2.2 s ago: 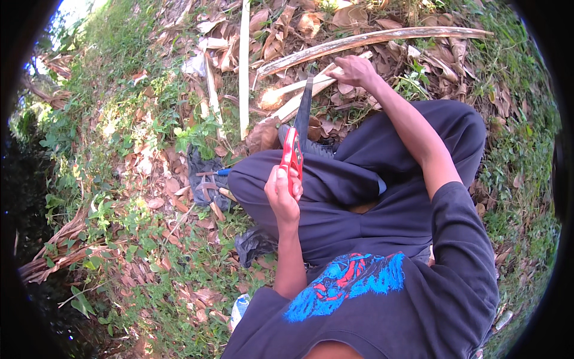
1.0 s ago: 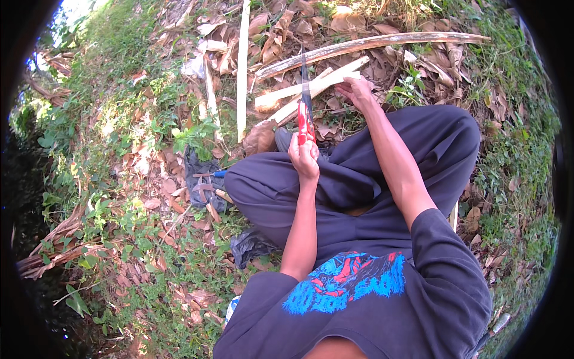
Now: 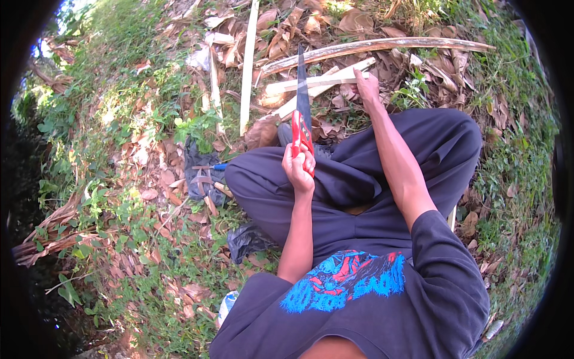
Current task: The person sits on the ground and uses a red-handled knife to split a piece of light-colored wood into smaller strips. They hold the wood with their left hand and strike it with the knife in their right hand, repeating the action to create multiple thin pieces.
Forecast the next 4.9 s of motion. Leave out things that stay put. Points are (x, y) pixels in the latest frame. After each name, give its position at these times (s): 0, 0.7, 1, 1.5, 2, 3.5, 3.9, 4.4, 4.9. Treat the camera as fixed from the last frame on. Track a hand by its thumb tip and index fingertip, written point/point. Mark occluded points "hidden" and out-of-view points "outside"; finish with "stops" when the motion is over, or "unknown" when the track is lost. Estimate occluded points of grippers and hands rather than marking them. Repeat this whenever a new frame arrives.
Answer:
red-handled saw knife: (301, 110) (299, 115) (299, 116) (298, 115) (302, 111) (326, 90) (340, 96) (342, 98) (353, 81)
short pale wood strip: (317, 82) (311, 80) (310, 81) (309, 81) (303, 86) (303, 86) (303, 86) (303, 86) (307, 88)
left hand: (299, 154)/(304, 150) (299, 154)/(303, 150) (300, 155)/(305, 150) (300, 154)/(305, 149) (306, 150)/(310, 147) (355, 112)/(353, 110) (312, 106)/(313, 115) (306, 118)/(305, 116) (288, 96)/(287, 83)
right hand: (353, 68)/(352, 75) (353, 68)/(356, 80) (353, 68)/(356, 81) (355, 68)/(351, 71) (356, 69)/(359, 73) (349, 126)/(359, 108) (360, 123)/(356, 113) (369, 118)/(367, 113) (387, 115)/(385, 110)

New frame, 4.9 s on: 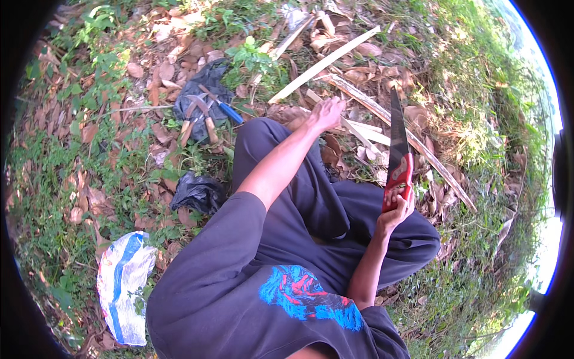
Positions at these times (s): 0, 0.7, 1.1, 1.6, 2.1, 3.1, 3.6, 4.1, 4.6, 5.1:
red-handled saw knife: (400, 157) (402, 157) (399, 157) (396, 158) (381, 156) (382, 158) (383, 159) (377, 159) (371, 164) (370, 165)
short pale wood strip: (341, 119) (349, 130) (346, 139) (346, 127) (349, 123) (351, 122) (353, 121) (356, 125) stops
left hand: (334, 113)/(341, 104) (346, 132)/(342, 119) (343, 142)/(341, 128) (344, 123)/(341, 119) (343, 118)/(341, 116) (346, 121)/(349, 120) (344, 118)/(351, 119) (351, 123)/(353, 119) (349, 122)/(346, 118) (348, 123)/(347, 118)
right hand: (399, 196)/(400, 191) (399, 200)/(399, 195) (395, 199)/(397, 193) (390, 197)/(391, 192) (380, 187)/(379, 191) (382, 192)/(381, 193) (384, 193)/(382, 196) (373, 191)/(373, 193) (371, 194)/(367, 203) (370, 192)/(364, 203)

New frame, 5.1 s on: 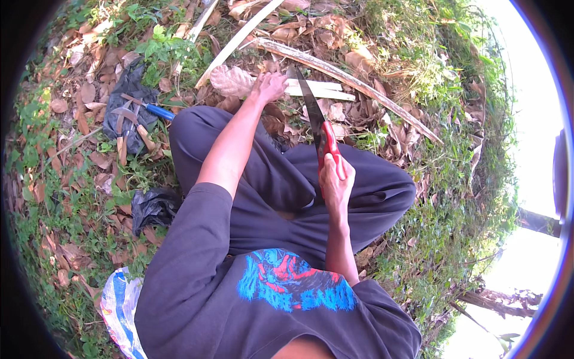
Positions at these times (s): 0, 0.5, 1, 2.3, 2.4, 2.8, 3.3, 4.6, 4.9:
red-handled saw knife: (320, 125) (316, 118) (317, 129) (328, 131) (329, 116) (326, 120) (321, 113) (319, 134) (315, 136)
right hand: (327, 154)/(324, 166) (319, 150)/(317, 164) (312, 160)/(311, 174) (319, 163)/(318, 173) (319, 147)/(318, 156) (316, 150)/(315, 160) (313, 143)/(312, 156) (320, 161)/(315, 174) (317, 164)/(315, 178)

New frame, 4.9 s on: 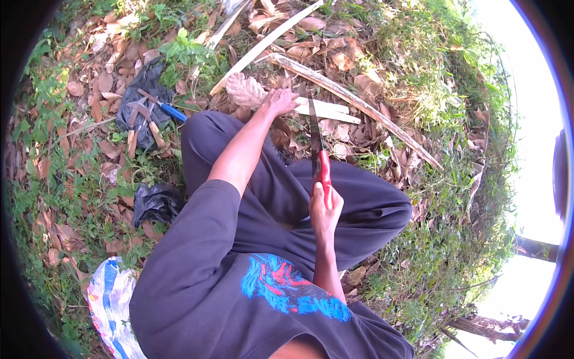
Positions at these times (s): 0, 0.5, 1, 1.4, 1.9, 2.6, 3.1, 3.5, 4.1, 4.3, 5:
red-handled saw knife: (319, 152) (318, 136) (321, 140) (320, 141) (325, 148) (325, 148) (328, 154) (328, 154) (323, 135) (321, 138) (325, 129)
right hand: (319, 178)/(315, 191) (317, 166)/(314, 179) (319, 169)/(316, 181) (319, 170)/(318, 184) (317, 176)/(315, 189) (317, 176)/(315, 185) (319, 182)/(318, 193) (319, 182)/(319, 194) (313, 165)/(312, 177) (308, 169)/(309, 178) (309, 161)/(311, 165)

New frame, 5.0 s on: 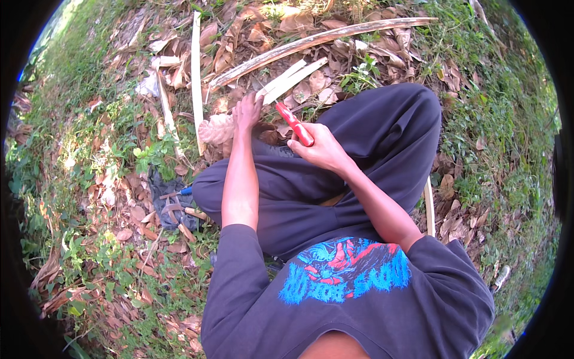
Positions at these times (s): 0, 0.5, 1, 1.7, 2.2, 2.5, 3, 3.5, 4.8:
red-handled saw knife: (279, 105) (283, 105) (282, 108) (284, 108) (283, 108) (285, 108) (288, 115) (277, 99) (291, 121)
right hand: (292, 142)/(300, 141) (297, 138)/(302, 142) (295, 142)/(297, 141) (299, 142)/(301, 143) (298, 142)/(306, 145) (299, 141)/(308, 147) (303, 147)/(312, 153) (295, 129)/(305, 137) (310, 150)/(313, 160)

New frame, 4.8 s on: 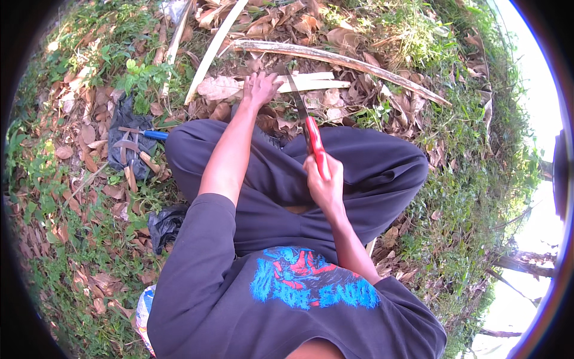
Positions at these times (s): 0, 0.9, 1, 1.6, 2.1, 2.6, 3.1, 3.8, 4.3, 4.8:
red-handled saw knife: (307, 119) (300, 99) (304, 118) (301, 98) (302, 117) (299, 108) (299, 108) (304, 101) stops
right hand: (310, 155)/(308, 164) (308, 138)/(306, 148) (308, 151)/(306, 160) (307, 135)/(305, 145) (300, 152)/(302, 159) (298, 143)/(300, 150) (295, 145)/(297, 151) (301, 135)/(304, 144) (303, 136)/(303, 144) (304, 140)/(304, 147)

